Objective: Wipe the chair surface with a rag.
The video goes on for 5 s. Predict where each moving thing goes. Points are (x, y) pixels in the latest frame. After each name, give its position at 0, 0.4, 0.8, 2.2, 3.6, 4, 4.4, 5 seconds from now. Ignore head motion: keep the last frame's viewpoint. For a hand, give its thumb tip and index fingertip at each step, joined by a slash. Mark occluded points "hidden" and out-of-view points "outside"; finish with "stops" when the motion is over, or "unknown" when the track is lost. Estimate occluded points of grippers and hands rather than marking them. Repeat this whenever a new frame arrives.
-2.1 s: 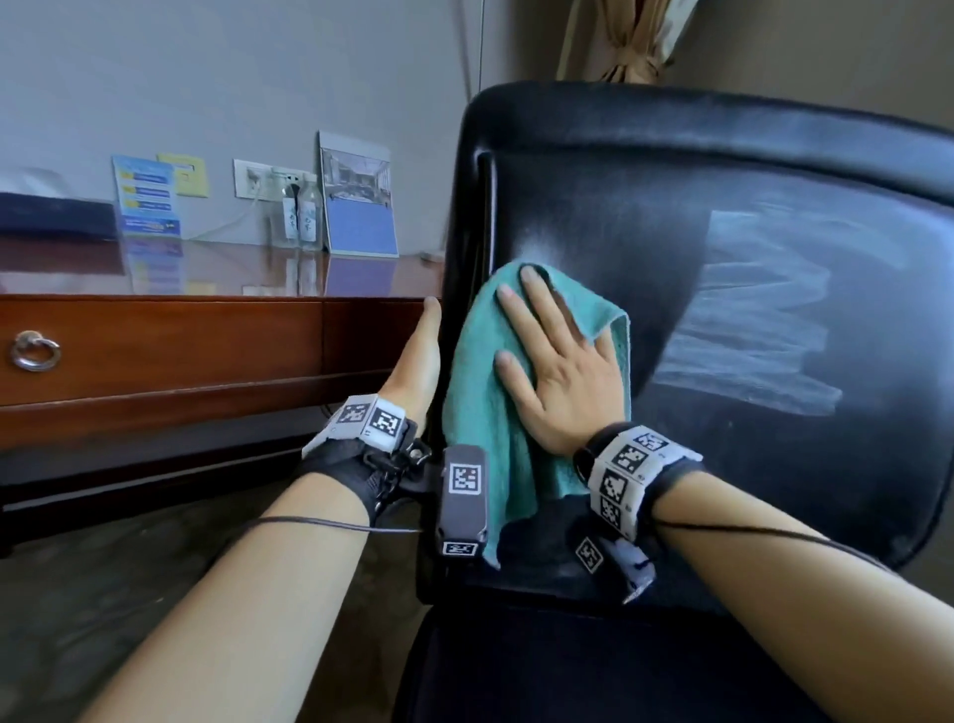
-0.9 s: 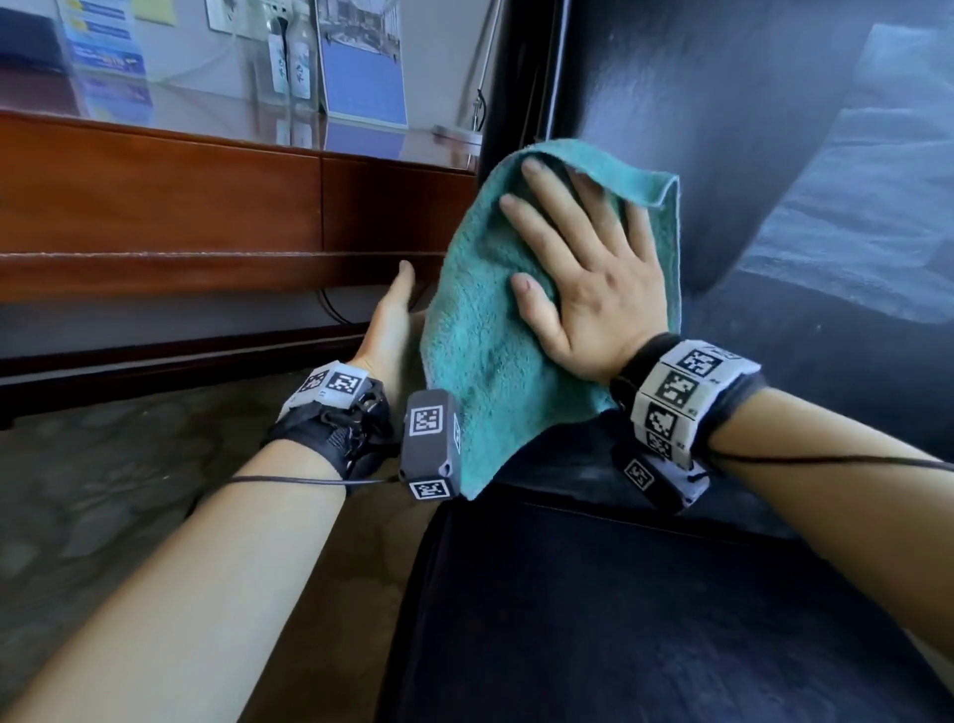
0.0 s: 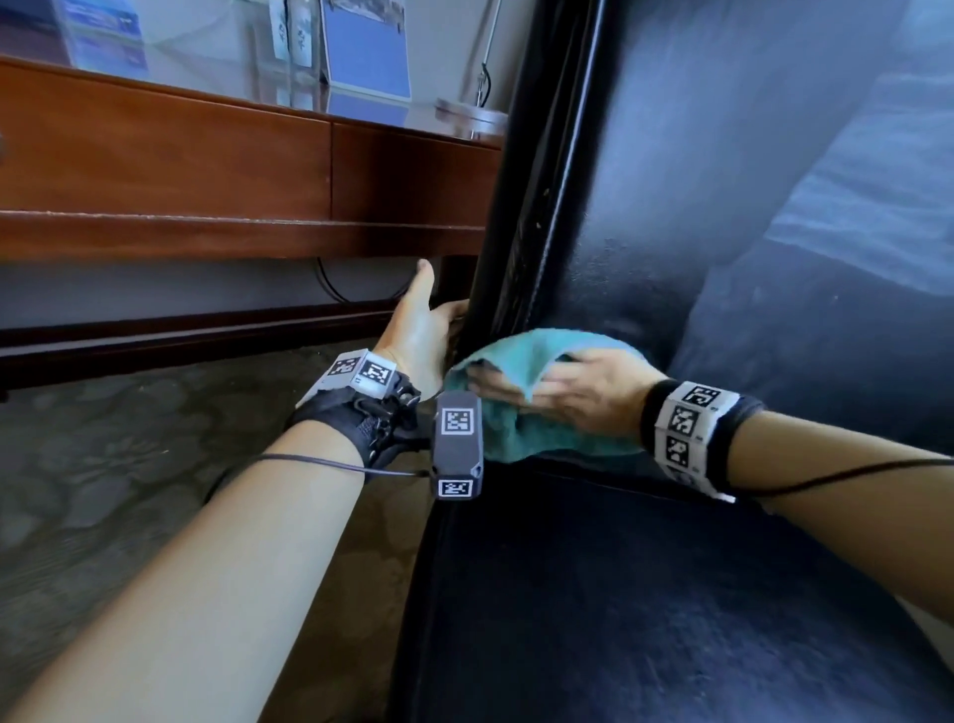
teal cleaning rag: (544, 391) (550, 442) (602, 402) (877, 38) outside outside outside outside
black leather swivel chair: (715, 380) (689, 402) (735, 398) (745, 329) (732, 284) (735, 285) (731, 282) (718, 284)
left hand: (430, 258)/(504, 306) (439, 269)/(502, 317) (486, 238)/(516, 287) outside outside outside outside outside
right hand: (539, 411)/(497, 384) (547, 430)/(510, 431) (595, 394)/(547, 380) outside outside outside outside outside

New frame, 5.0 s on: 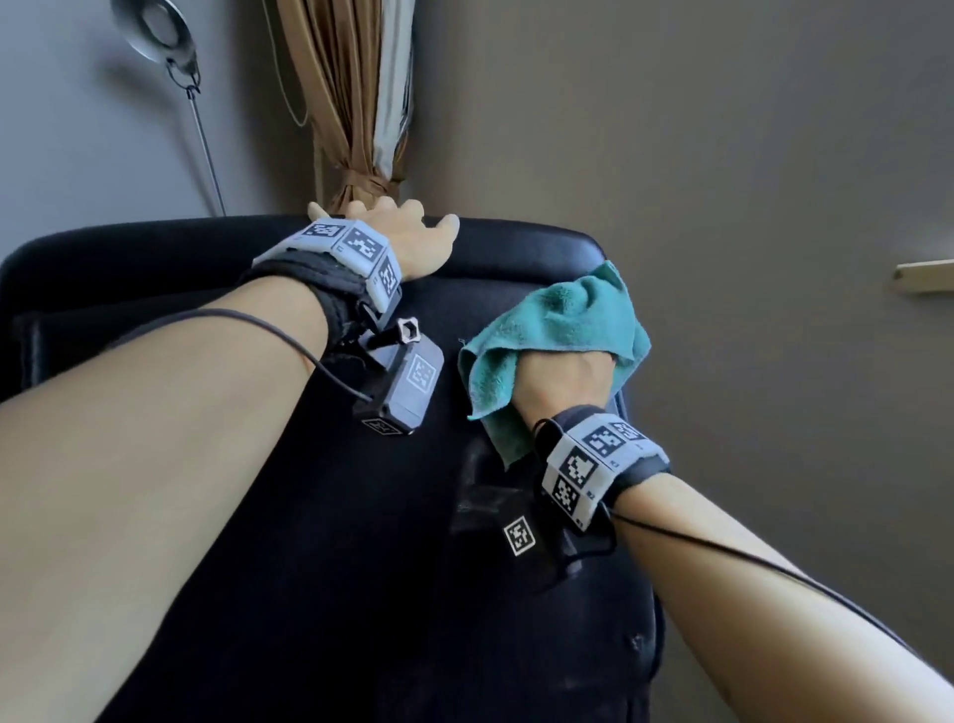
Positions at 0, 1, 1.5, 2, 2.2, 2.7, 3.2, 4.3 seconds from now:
teal cleaning rag: (555, 343) (528, 372) (563, 346) (566, 426) (570, 439) (523, 450) (513, 464) (443, 565)
black leather swivel chair: (365, 566) (356, 596) (352, 583) (336, 612) (343, 618) (365, 666) (388, 660) (392, 698)
left hand: (452, 221)/(415, 226) (453, 244)/(406, 226) (456, 242)/(407, 222) (456, 250)/(403, 227) (439, 266)/(400, 223) (119, 389)/outside (178, 395)/(60, 428) (412, 483)/(408, 448)
right hand: (512, 327)/(523, 320) (491, 368)/(565, 314) (541, 331)/(563, 323) (540, 407)/(586, 385) (533, 423)/(573, 407) (448, 462)/(483, 434) (436, 485)/(484, 460) (418, 524)/(426, 465)

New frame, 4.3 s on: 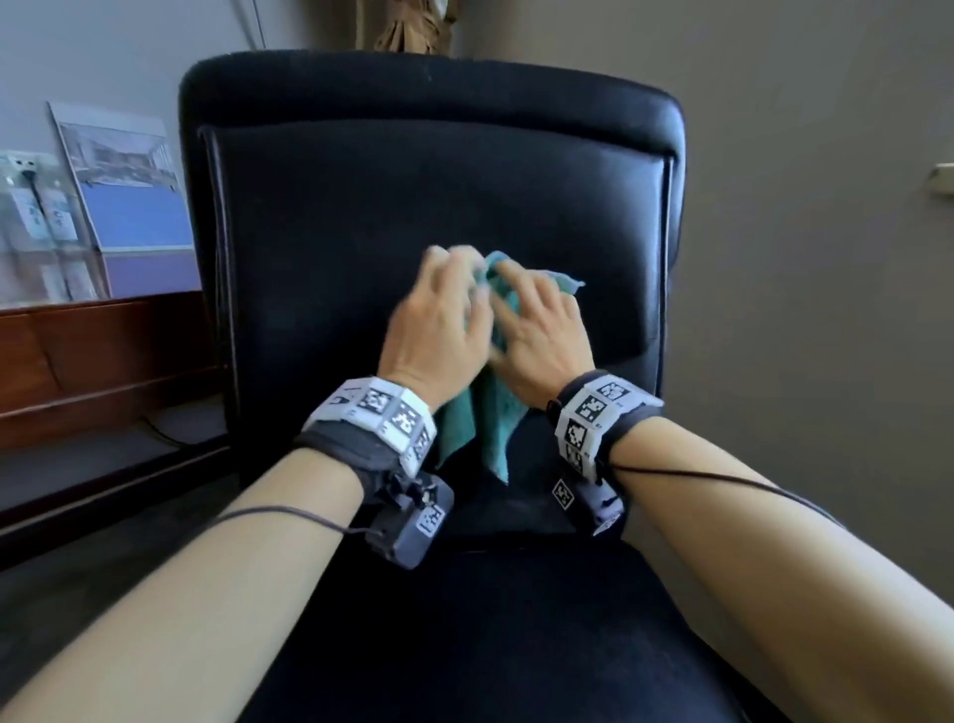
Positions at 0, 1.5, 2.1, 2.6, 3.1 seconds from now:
teal cleaning rag: (492, 358) (628, 362) (685, 403) (656, 396) (646, 465)
black leather swivel chair: (447, 440) (451, 412) (517, 447) (514, 458) (499, 482)
left hand: (481, 289)/(478, 266) (673, 368)/(661, 312) (726, 408)/(715, 342) (696, 392)/(682, 334) (710, 485)/(698, 422)
right hand: (474, 330)/(481, 293) (681, 287)/(655, 304) (759, 298)/(727, 329) (723, 293)/(702, 335) (745, 307)/(724, 317)

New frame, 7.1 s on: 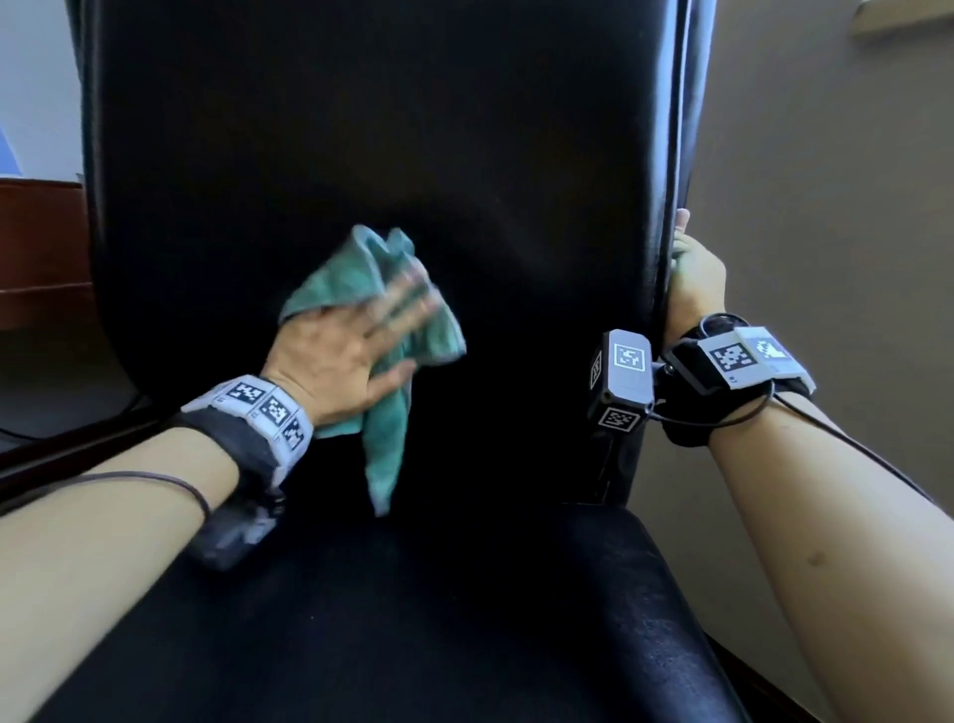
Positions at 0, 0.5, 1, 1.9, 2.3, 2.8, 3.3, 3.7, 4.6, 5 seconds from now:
teal cleaning rag: (376, 335) (415, 352) (348, 354) (418, 232) (413, 118) (326, 159) (290, 294) (336, 430) (365, 441) (507, 469)
black leather swivel chair: hidden (400, 400) (401, 396) (446, 366) (462, 357) (453, 353) (441, 376) (463, 376) (470, 386) (460, 402)
left hand: (423, 357)/(443, 283) (454, 375)/(473, 311) (371, 344)/(342, 261) (126, 199)/(178, 268) (154, 209)/(225, 261) (154, 208)/(203, 252) (177, 245)/(247, 278) (192, 317)/(240, 337) (185, 343)/(198, 368) unknown

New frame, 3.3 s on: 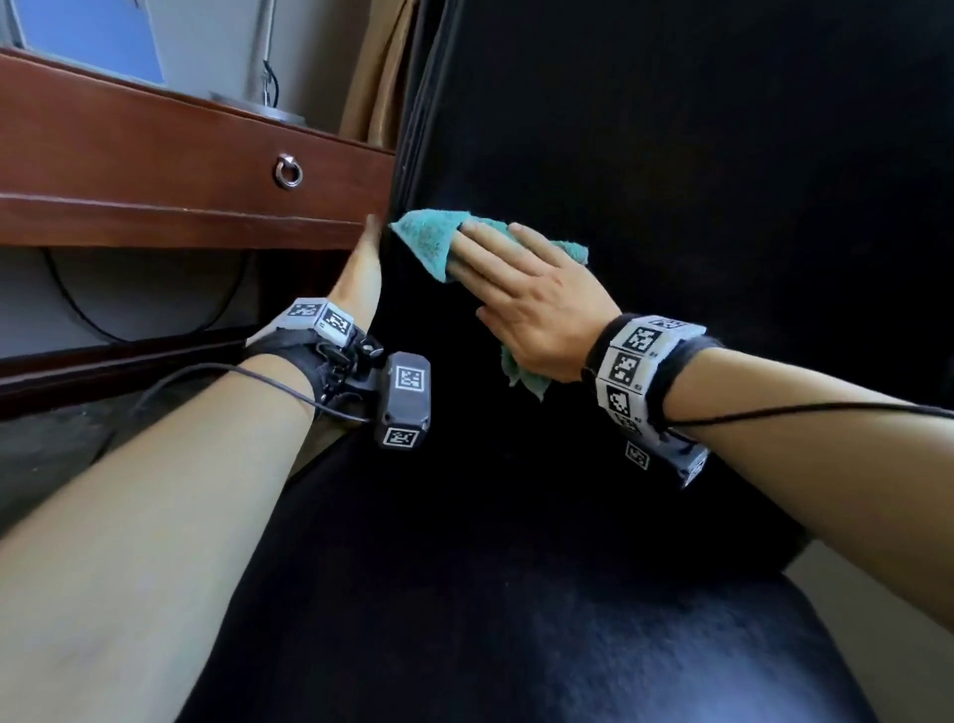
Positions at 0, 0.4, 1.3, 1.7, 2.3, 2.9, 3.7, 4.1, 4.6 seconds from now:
teal cleaning rag: (499, 283) (478, 412) (504, 428) (645, 485) (685, 442) (689, 191) (536, 377) (473, 407) (428, 551)
black leather swivel chair: (611, 388) (602, 384) (608, 396) (603, 411) (595, 437) (612, 421) (623, 417) (640, 429) (588, 456)
left hand: (394, 212)/(430, 251) (370, 278)/(381, 299) (359, 301)/(350, 324) unknown
right hand: (486, 309)/(457, 258) (485, 453)/(445, 430) (518, 459)/(489, 451) (630, 499)/(598, 496) (697, 509)/(671, 490) (683, 215)/(681, 146) (553, 381)/(487, 342) (493, 409)/(455, 358) (397, 508)/(404, 462)

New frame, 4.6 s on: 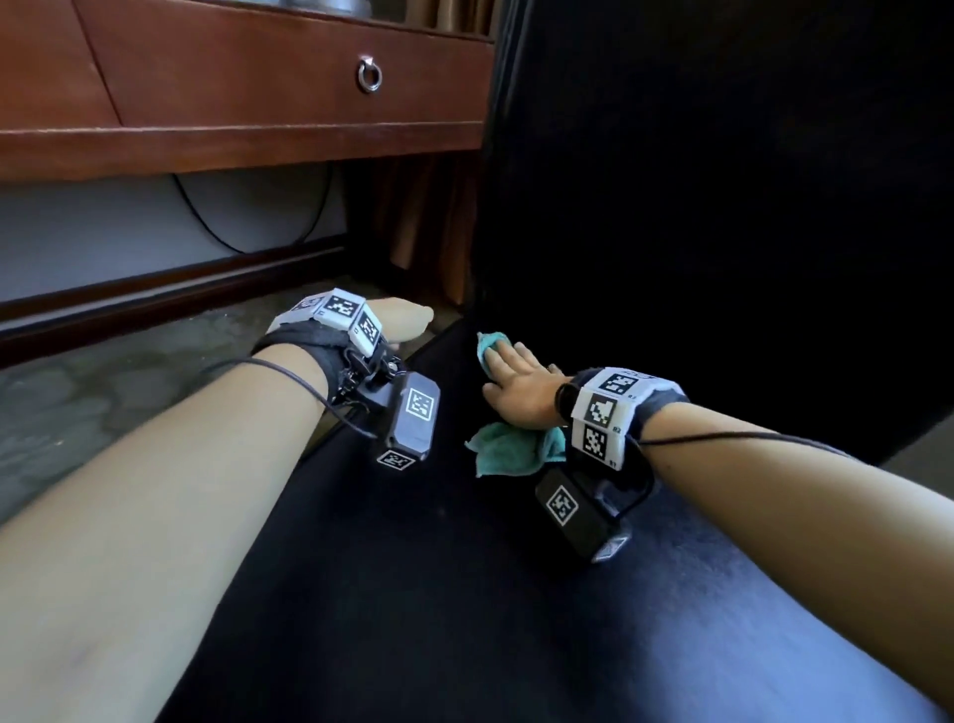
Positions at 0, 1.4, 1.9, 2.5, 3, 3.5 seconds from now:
teal cleaning rag: (510, 417) (441, 445) (601, 491) (703, 590) outside outside
black leather swivel chair: (656, 343) (595, 430) (563, 424) (569, 442) (588, 490) (606, 547)
left hand: (420, 318)/(416, 332) (323, 379)/(294, 433) (324, 390)/(298, 454) (282, 435)/(281, 506) (181, 589)/(213, 684) (251, 652)/(193, 719)
right hand: (484, 383)/(488, 348) (409, 433)/(425, 399) (585, 451)/(597, 431) (675, 547)/(677, 517) outside/(366, 701) outside/(507, 719)

